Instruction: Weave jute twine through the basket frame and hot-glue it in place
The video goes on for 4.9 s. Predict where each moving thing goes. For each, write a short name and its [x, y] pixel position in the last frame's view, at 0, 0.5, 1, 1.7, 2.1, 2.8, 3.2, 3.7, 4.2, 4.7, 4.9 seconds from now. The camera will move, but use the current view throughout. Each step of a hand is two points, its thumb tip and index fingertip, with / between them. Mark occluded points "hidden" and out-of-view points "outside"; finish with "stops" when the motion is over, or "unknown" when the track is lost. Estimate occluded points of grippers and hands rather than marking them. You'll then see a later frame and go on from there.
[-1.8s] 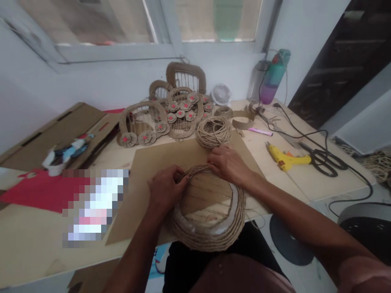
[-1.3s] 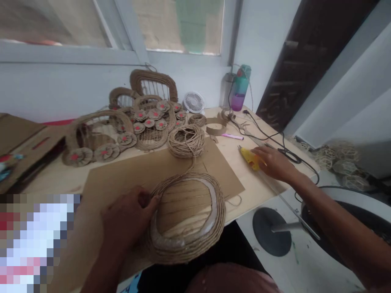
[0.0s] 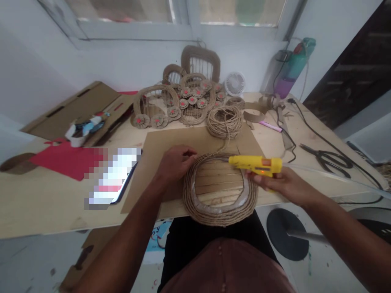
yellow hot glue gun: [258, 165] [228, 170] [220, 168] [216, 165] [213, 165] [214, 164] [214, 171] [215, 175] [215, 179] [217, 191] [216, 188]
left hand: [193, 158]/[194, 157] [208, 156]/[208, 156] [206, 154]/[205, 156] [202, 153]/[200, 155] stops
right hand: [258, 173]/[252, 170] [225, 184]/[220, 181] [220, 181]/[218, 181] [215, 176]/[212, 176] [212, 177]/[210, 175] [211, 176]/[217, 180] [209, 183]/[220, 187] [211, 188]/[219, 190] [212, 193]/[215, 192] [213, 205]/[214, 198] [214, 204]/[215, 199]

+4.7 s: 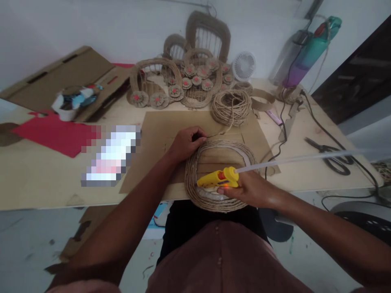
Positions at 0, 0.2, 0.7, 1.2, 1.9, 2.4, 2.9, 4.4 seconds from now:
yellow hot glue gun: [220, 177] [219, 175] [226, 187] [221, 182] [216, 168] [218, 157] [219, 152] [230, 149]
right hand: [216, 190]/[216, 185] [218, 190]/[217, 186] [226, 201]/[221, 194] [218, 195]/[217, 190] [213, 180]/[217, 178] [215, 167]/[220, 167] [215, 160]/[220, 157] [229, 157]/[234, 158]

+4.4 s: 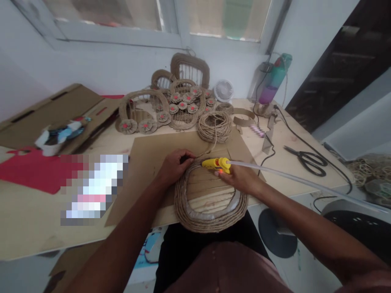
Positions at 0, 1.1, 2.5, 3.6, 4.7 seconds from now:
yellow hot glue gun: [218, 164] [236, 161] [252, 167] [282, 150] [269, 155]
left hand: [193, 160]/[195, 159] [192, 160]/[195, 159] [193, 160]/[194, 159] [194, 160]/[194, 159] [182, 159]/[185, 158]
right hand: [217, 173]/[223, 173] [233, 170]/[240, 170] [249, 175]/[255, 175] [279, 155]/[275, 148] [223, 149]/[215, 143]

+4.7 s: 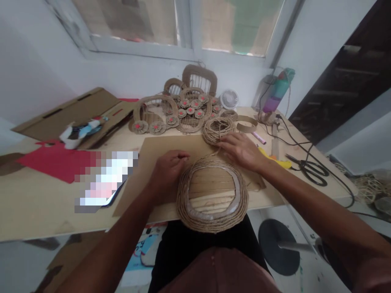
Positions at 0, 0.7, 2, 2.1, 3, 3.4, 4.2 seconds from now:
left hand: [187, 160]/[189, 159] [185, 187]/[182, 184] [187, 177]/[185, 175] [186, 177]/[184, 176] [193, 168]/[191, 168] [196, 167]/[195, 164] [206, 165]/[201, 163]
right hand: [225, 152]/[218, 147] [215, 160]/[219, 163] [219, 162]/[220, 165] [219, 163]/[220, 165] [217, 163]/[220, 167] [217, 163]/[218, 167] [215, 164]/[218, 165]

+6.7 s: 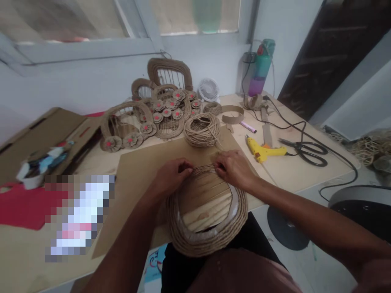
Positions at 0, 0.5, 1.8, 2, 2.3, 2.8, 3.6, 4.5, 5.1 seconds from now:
left hand: [192, 171]/[193, 170] [189, 170]/[190, 172] [192, 173]/[190, 172] [191, 172]/[189, 172] [203, 169]/[201, 166] [187, 181]/[184, 182] [183, 181]/[182, 183] [188, 177]/[181, 181] [192, 172]/[187, 173]
right hand: [218, 167]/[218, 171] [217, 166]/[217, 170] [219, 167]/[217, 166] [218, 168]/[216, 166] [218, 167]/[216, 166] [209, 168]/[207, 169] [203, 170]/[207, 174] stops

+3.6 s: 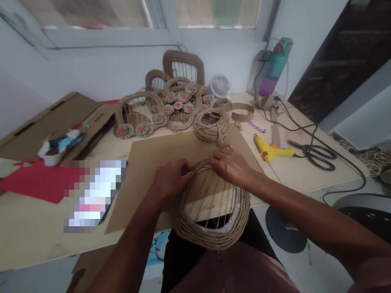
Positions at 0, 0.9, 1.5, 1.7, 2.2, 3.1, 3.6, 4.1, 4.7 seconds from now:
woven jute basket frame: [211, 203] [211, 202] [209, 201] [209, 202] [212, 202] [216, 212] [216, 202] stops
left hand: [191, 172]/[189, 174] [195, 169]/[189, 172] [200, 165]/[195, 166] [199, 164]/[194, 167] [202, 163]/[197, 166] [186, 178]/[188, 176] [170, 189]/[173, 184] [188, 181]/[187, 175] [188, 179]/[186, 176]
right hand: [211, 163]/[214, 167] [214, 164]/[214, 166] [213, 162]/[214, 166] [213, 162]/[213, 166] [214, 162]/[214, 165] [223, 171]/[218, 167] [208, 157]/[204, 155] [203, 156]/[205, 159] [213, 162]/[216, 166]

